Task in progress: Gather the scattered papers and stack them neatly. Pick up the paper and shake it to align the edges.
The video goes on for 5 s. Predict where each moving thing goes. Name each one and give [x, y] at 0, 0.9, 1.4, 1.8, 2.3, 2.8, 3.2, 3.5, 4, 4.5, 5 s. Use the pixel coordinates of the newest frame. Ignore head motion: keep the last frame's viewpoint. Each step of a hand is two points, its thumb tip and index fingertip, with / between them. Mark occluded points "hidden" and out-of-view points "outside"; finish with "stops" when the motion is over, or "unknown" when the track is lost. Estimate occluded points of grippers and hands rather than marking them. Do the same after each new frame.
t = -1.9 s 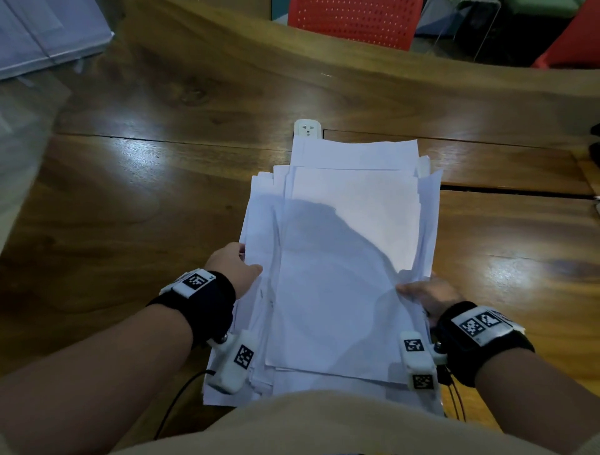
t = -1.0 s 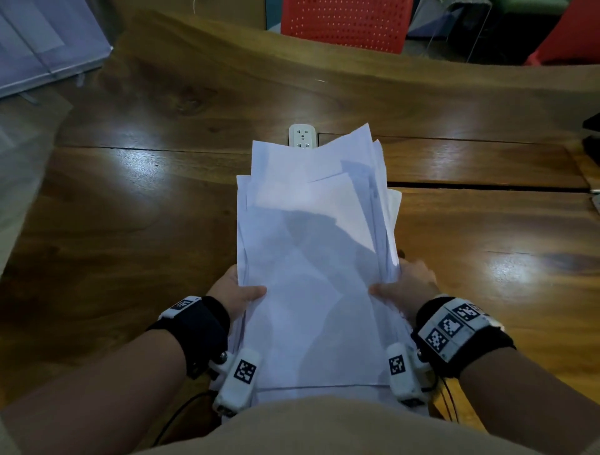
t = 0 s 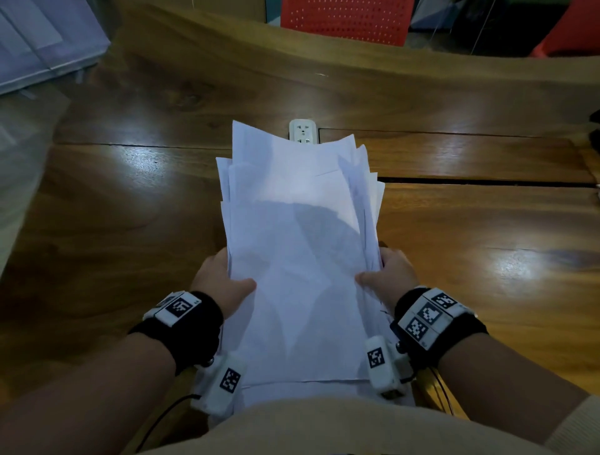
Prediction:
stack of white paper sheets: [300, 266] [293, 266] [281, 262] [282, 259] [326, 267] [351, 77] [370, 72] [392, 76] [379, 41] [340, 83] [322, 99]
left hand: [256, 279]/[245, 258] [256, 282]/[232, 257] [254, 278]/[248, 261] [256, 271]/[239, 255] [290, 285]/[294, 272] [273, 181]/[263, 168] [287, 167]/[274, 163] [292, 168]/[265, 120] [276, 124]/[248, 127] [271, 156]/[248, 157] [267, 173]/[249, 140]
right hand: [351, 276]/[356, 263] [338, 262]/[365, 240] [331, 256]/[339, 235] [332, 250]/[331, 231] [368, 266]/[369, 251] [407, 168]/[452, 173] [424, 170]/[472, 191] [456, 136]/[465, 149] [470, 119]/[525, 104] [501, 125]/[491, 131] [444, 166]/[440, 164]

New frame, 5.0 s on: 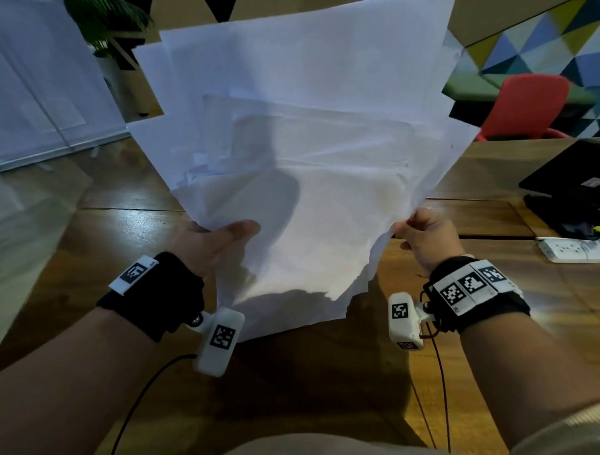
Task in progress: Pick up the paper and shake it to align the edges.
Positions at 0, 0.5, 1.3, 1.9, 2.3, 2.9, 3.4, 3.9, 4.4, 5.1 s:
stack of white paper sheets: [300, 178] [298, 181] [294, 191] [326, 135] [327, 202] [322, 181] [330, 206] [332, 203] [329, 208] [318, 214]
left hand: [261, 227]/[249, 206] [252, 231]/[246, 208] [244, 228]/[238, 202] [268, 210]/[256, 185] [256, 195]/[258, 198] [265, 190]/[250, 189] [285, 203]/[266, 186] [282, 194]/[262, 169] [285, 207]/[266, 194] [282, 210]/[273, 184]
right hand: [395, 223]/[391, 221] [389, 211]/[385, 194] [375, 240]/[366, 196] [386, 195]/[400, 181] [379, 200]/[398, 204] [380, 199]/[403, 168] [404, 204]/[410, 173] [412, 182]/[430, 152] [446, 141]/[445, 153] [411, 152]/[419, 159]

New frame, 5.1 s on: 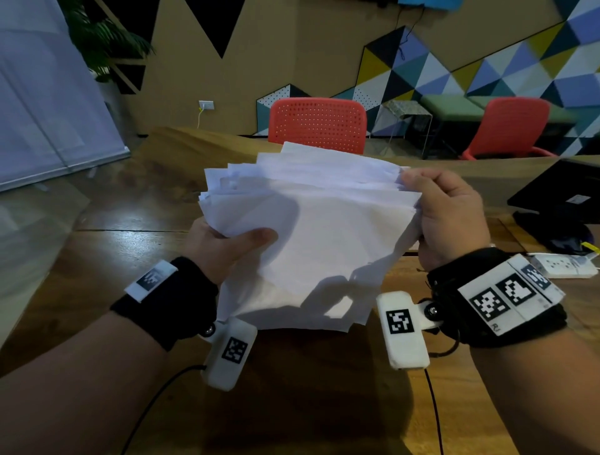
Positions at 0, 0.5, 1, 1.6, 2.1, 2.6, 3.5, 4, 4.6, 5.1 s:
stack of white paper sheets: [309, 236] [307, 234] [306, 232] [301, 234] [299, 245] [303, 251] [327, 258] [331, 282] [326, 290] [332, 290]
left hand: [275, 233]/[265, 208] [275, 229]/[264, 205] [278, 234]/[266, 206] [276, 228]/[267, 201] [281, 241]/[269, 217] [262, 241]/[249, 227] [254, 205]/[239, 184] [281, 202]/[282, 187] [243, 197]/[242, 207] [266, 254]/[260, 194]
right hand: [397, 177]/[404, 184] [397, 173]/[398, 158] [399, 179]/[401, 174] [331, 155]/[326, 155] [316, 161]/[309, 166] [365, 281]/[370, 212] [404, 220]/[421, 195] [399, 246]/[434, 218] [432, 244]/[425, 211] [417, 255]/[411, 226]

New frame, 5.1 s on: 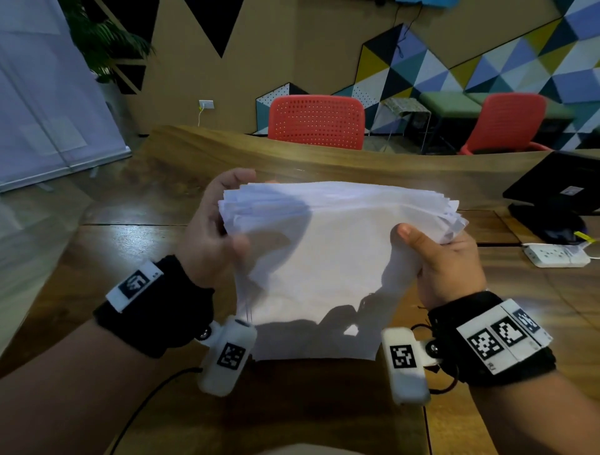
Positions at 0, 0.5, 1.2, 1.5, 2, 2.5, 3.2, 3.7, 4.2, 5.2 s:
stack of white paper sheets: [328, 267] [341, 217] [324, 264] [322, 265] [321, 265] [320, 267] [319, 264] [318, 264] [325, 252] [316, 264]
left hand: [267, 231]/[261, 180] [287, 216]/[286, 203] [253, 187]/[261, 186] [258, 190]/[253, 183] [241, 192]/[250, 196] [248, 190]/[232, 193] [282, 221]/[271, 199] [281, 248]/[274, 221] [282, 225]/[281, 218] [256, 188]/[263, 188]
right hand: [407, 234]/[402, 209] [413, 188]/[418, 171] [391, 235]/[410, 207] [398, 237]/[419, 198] [402, 232]/[420, 195] [409, 230]/[418, 197] [413, 214]/[415, 189] [390, 227]/[400, 198] [407, 212]/[402, 184] [397, 184]/[421, 185]

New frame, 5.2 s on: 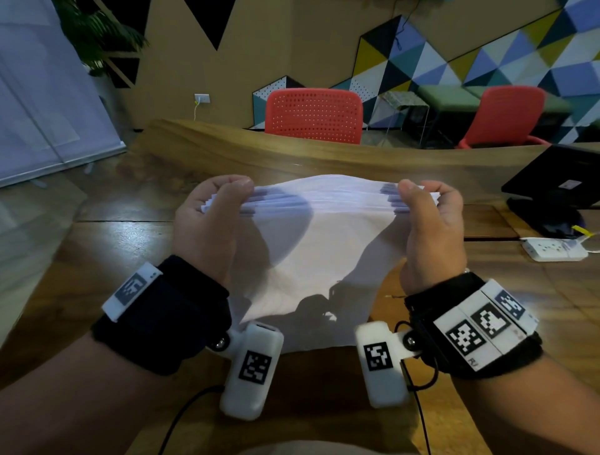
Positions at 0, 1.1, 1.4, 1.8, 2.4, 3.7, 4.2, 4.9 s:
stack of white paper sheets: [314, 261] [311, 264] [311, 265] [306, 271] [315, 255] [314, 241] [319, 260] [321, 269]
left hand: [252, 183]/[259, 183] [243, 189]/[250, 198] [227, 191]/[246, 199] [288, 237]/[260, 207] [276, 228]/[265, 221] [228, 251]/[222, 230] [240, 250]/[231, 237] [237, 223]/[234, 224]
right hand: [397, 179]/[421, 180] [400, 180]/[410, 192] [405, 182]/[415, 195] [350, 247]/[369, 210] [375, 211]/[444, 173] [411, 240]/[413, 218] [414, 256]/[418, 237] [407, 274]/[418, 246]

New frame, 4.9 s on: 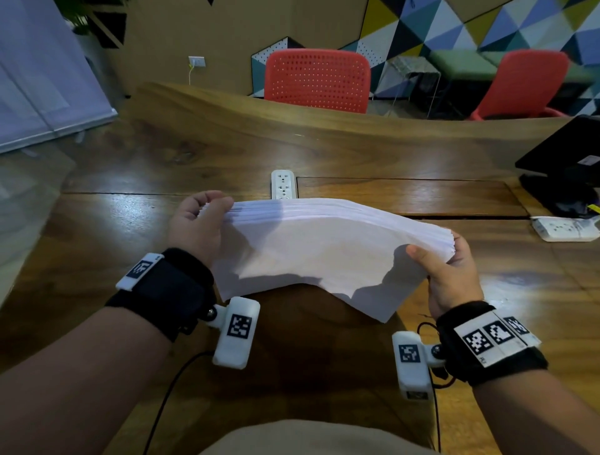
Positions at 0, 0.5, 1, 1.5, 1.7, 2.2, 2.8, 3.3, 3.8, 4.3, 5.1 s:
left hand: [232, 197]/[228, 198] [230, 199]/[236, 211] [229, 193]/[231, 207] [224, 205]/[228, 216] [223, 205]/[229, 214] [236, 210]/[229, 221] [252, 230]/[251, 232] [258, 251]/[250, 253] [256, 257]/[236, 242] [218, 222]/[224, 233] [254, 244]/[246, 239]
right hand: [419, 256]/[429, 225] [440, 218]/[427, 229] [430, 217]/[437, 226] [438, 211]/[425, 220] [425, 216]/[428, 228] [440, 224]/[434, 240] [403, 248]/[423, 223] [399, 264]/[412, 246] [393, 267]/[413, 245] [403, 244]/[423, 235] [410, 247]/[431, 240]

